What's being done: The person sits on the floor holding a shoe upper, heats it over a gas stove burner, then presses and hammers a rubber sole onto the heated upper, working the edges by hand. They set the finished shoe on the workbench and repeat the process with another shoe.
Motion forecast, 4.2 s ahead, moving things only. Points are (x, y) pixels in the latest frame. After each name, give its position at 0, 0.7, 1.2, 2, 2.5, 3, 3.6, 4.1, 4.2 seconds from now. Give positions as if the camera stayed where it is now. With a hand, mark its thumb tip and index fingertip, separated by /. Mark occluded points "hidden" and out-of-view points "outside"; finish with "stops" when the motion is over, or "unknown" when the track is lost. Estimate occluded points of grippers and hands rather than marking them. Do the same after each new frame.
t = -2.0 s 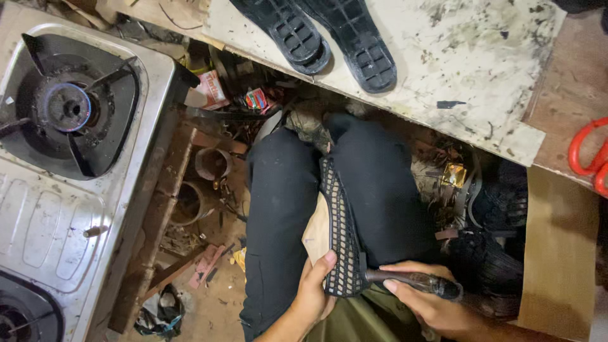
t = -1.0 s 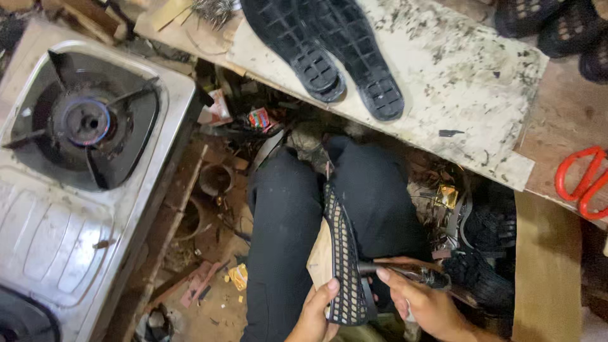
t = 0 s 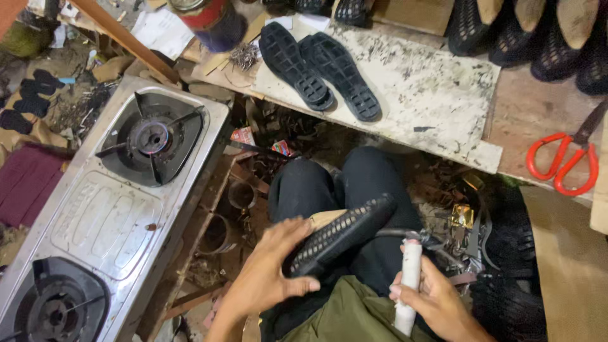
black mesh shoe on wooden last: (337, 236) (335, 200) (331, 201) (336, 198) (335, 197) (338, 199) (374, 257) (376, 258) (379, 262)
hammer with white wrapped handle: (410, 271) (361, 243) (383, 228) (421, 220) (440, 208) (519, 251) (510, 136) (519, 144) (519, 144)
left hand: (310, 273)/(298, 224) (291, 208)/(289, 198) (291, 202)/(289, 193) (294, 198)/(291, 192) (294, 204)/(291, 196) (294, 206)/(291, 197) (347, 296)/(351, 238) (367, 271)/(363, 231) (368, 279)/(364, 237)
right hand: (397, 291)/(401, 255) (346, 254)/(348, 214) (374, 252)/(376, 223) (417, 248)/(426, 232) (421, 234)/(420, 228) (453, 244)/(454, 227) (515, 163)/(533, 142) (429, 227)/(415, 202) (425, 228)/(411, 203)

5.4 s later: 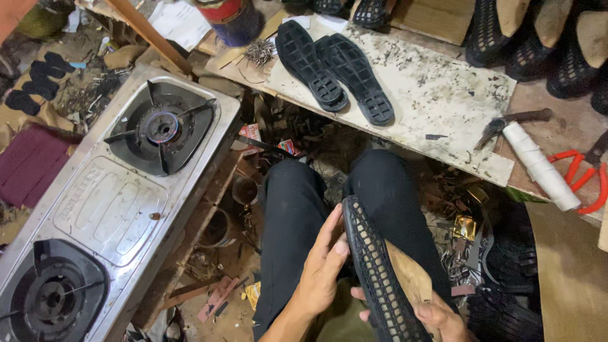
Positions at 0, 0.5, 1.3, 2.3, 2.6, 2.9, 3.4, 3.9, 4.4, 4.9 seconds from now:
black mesh shoe on wooden last: (388, 277) (376, 281) (373, 280) (377, 267) (382, 254) (373, 254) (365, 280) (372, 275) (365, 275) (438, 114)
left hand: (341, 242)/(339, 209) (333, 248)/(327, 210) (321, 235)/(324, 205) (339, 242)/(333, 208) (348, 255)/(341, 216) (332, 246)/(325, 203) (321, 262)/(328, 228) (299, 232)/(326, 211) (301, 230)/(322, 214) (278, 202)/(283, 187)
right hand: (422, 301)/(386, 257) (391, 307)/(366, 259) (387, 303)/(363, 261) (387, 275)/(358, 251) (388, 265)/(368, 239) (375, 296)/(384, 242) (385, 309)/(376, 291) (403, 303)/(387, 263) (405, 300)/(376, 264) (438, 130)/(455, 87)

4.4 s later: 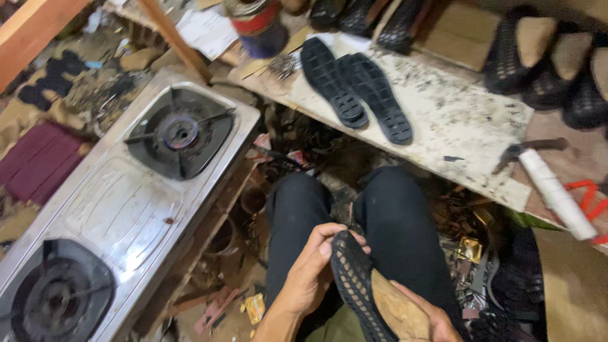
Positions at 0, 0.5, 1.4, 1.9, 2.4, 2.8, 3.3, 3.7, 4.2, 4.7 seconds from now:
black mesh shoe on wooden last: (375, 293) (457, 135) (468, 36) stops
black mesh shoe on wooden last: (402, 25) (402, 25) (402, 25) (402, 25) outside outside (290, 221) (229, 175) (13, 97) (80, 138)
left hand: (326, 244)/(345, 229) (298, 214)/(304, 199) (299, 198)/(304, 184) (302, 198)/(304, 187) (305, 194)/(309, 183) (305, 196)/(306, 184) (284, 223)/(283, 203) (262, 222)/(248, 197) (248, 219)/(246, 203) (247, 216)/(247, 207)
right hand: (423, 322)/(390, 282) (466, 153)/(484, 113) outside outside (387, 10)/outside (444, 41)/(436, 20) (360, 231)/(355, 208) (302, 164)/(307, 144) (103, 88)/(99, 74) (154, 113)/(166, 110)

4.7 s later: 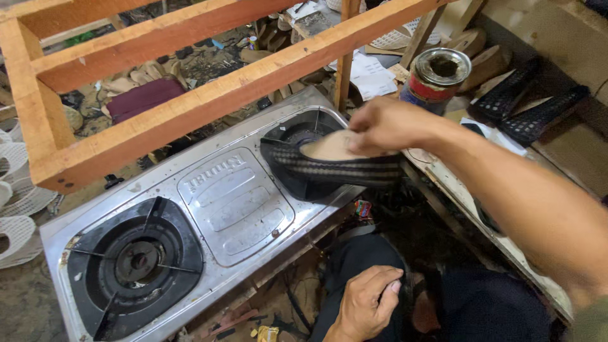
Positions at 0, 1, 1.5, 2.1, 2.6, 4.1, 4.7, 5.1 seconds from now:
black mesh shoe on wooden last: (333, 160) (348, 308) outside outside hidden outside outside outside
black rubber sole: (485, 181) (485, 181) (485, 181) (401, 287) (398, 171) (596, 327) outside outside
left hand: (396, 285)/(398, 275) (312, 311)/(316, 258) outside (419, 292)/(409, 259) (405, 290)/(399, 261) outside outside/(498, 338) outside
right hand: (352, 146)/(354, 145) (387, 286)/(376, 274) (506, 199)/(510, 171) (458, 326)/(454, 292) (425, 190)/(436, 186) outside outside outside

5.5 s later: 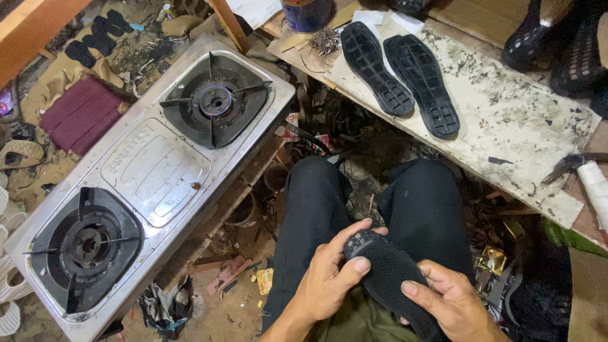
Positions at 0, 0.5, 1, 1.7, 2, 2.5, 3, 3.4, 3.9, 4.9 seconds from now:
black mesh shoe on wooden last: (382, 271) (382, 275) (386, 278) (378, 285) (370, 291) (363, 288) (372, 285) stops
black rubber sole: (394, 285) (390, 291) (389, 292) (379, 305) (370, 309) (362, 308) (368, 307) (369, 304) (369, 307) (370, 309)
left hand: (366, 259)/(370, 225) (356, 263)/(355, 222) (354, 261)/(358, 234) (358, 286)/(361, 263) (342, 286)/(344, 274) (326, 287)/(330, 279) (342, 290)/(342, 277) (344, 293)/(347, 281) (337, 304)/(348, 289) (356, 299)/(346, 287)
right hand: (408, 287)/(403, 283) (402, 293)/(398, 288) (397, 301)/(392, 301) (386, 312)/(386, 309) (378, 313)/(381, 316) (383, 315)/(387, 312) (392, 309)/(392, 303) (386, 299)/(393, 298) stops

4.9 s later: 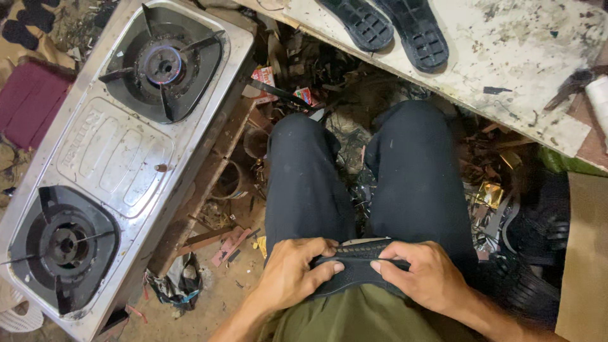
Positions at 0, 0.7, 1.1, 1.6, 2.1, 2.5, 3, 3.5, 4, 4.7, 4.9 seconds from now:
black mesh shoe on wooden last: (359, 254) (367, 193) (374, 183) (370, 172) (373, 200) (380, 234) (381, 238) (357, 247) (331, 264) (334, 269) (341, 268)
black rubber sole: (359, 274) (371, 229) (371, 211) (369, 189) (373, 221) (379, 260) (382, 255) (351, 263) (329, 287) (334, 289) (342, 288)
left hand: (341, 267)/(331, 256) (358, 223)/(350, 201) (368, 178)/(360, 166) (371, 158)/(355, 141) (374, 196)/(376, 160) (386, 229)/(378, 202) (390, 268)/(382, 225) (358, 268)/(345, 247) (315, 286)/(313, 262) (326, 294)/(320, 274) (327, 292)/(319, 275)
right hand: (373, 263)/(381, 260) (396, 199)/(396, 182) (389, 190)/(394, 174) (383, 181)/(388, 168) (393, 207)/(397, 191) (390, 240)/(402, 222) (390, 263)/(400, 243) (362, 277)/(376, 258) (348, 288)/(359, 277) (345, 293)/(362, 280) (364, 289)/(379, 277)

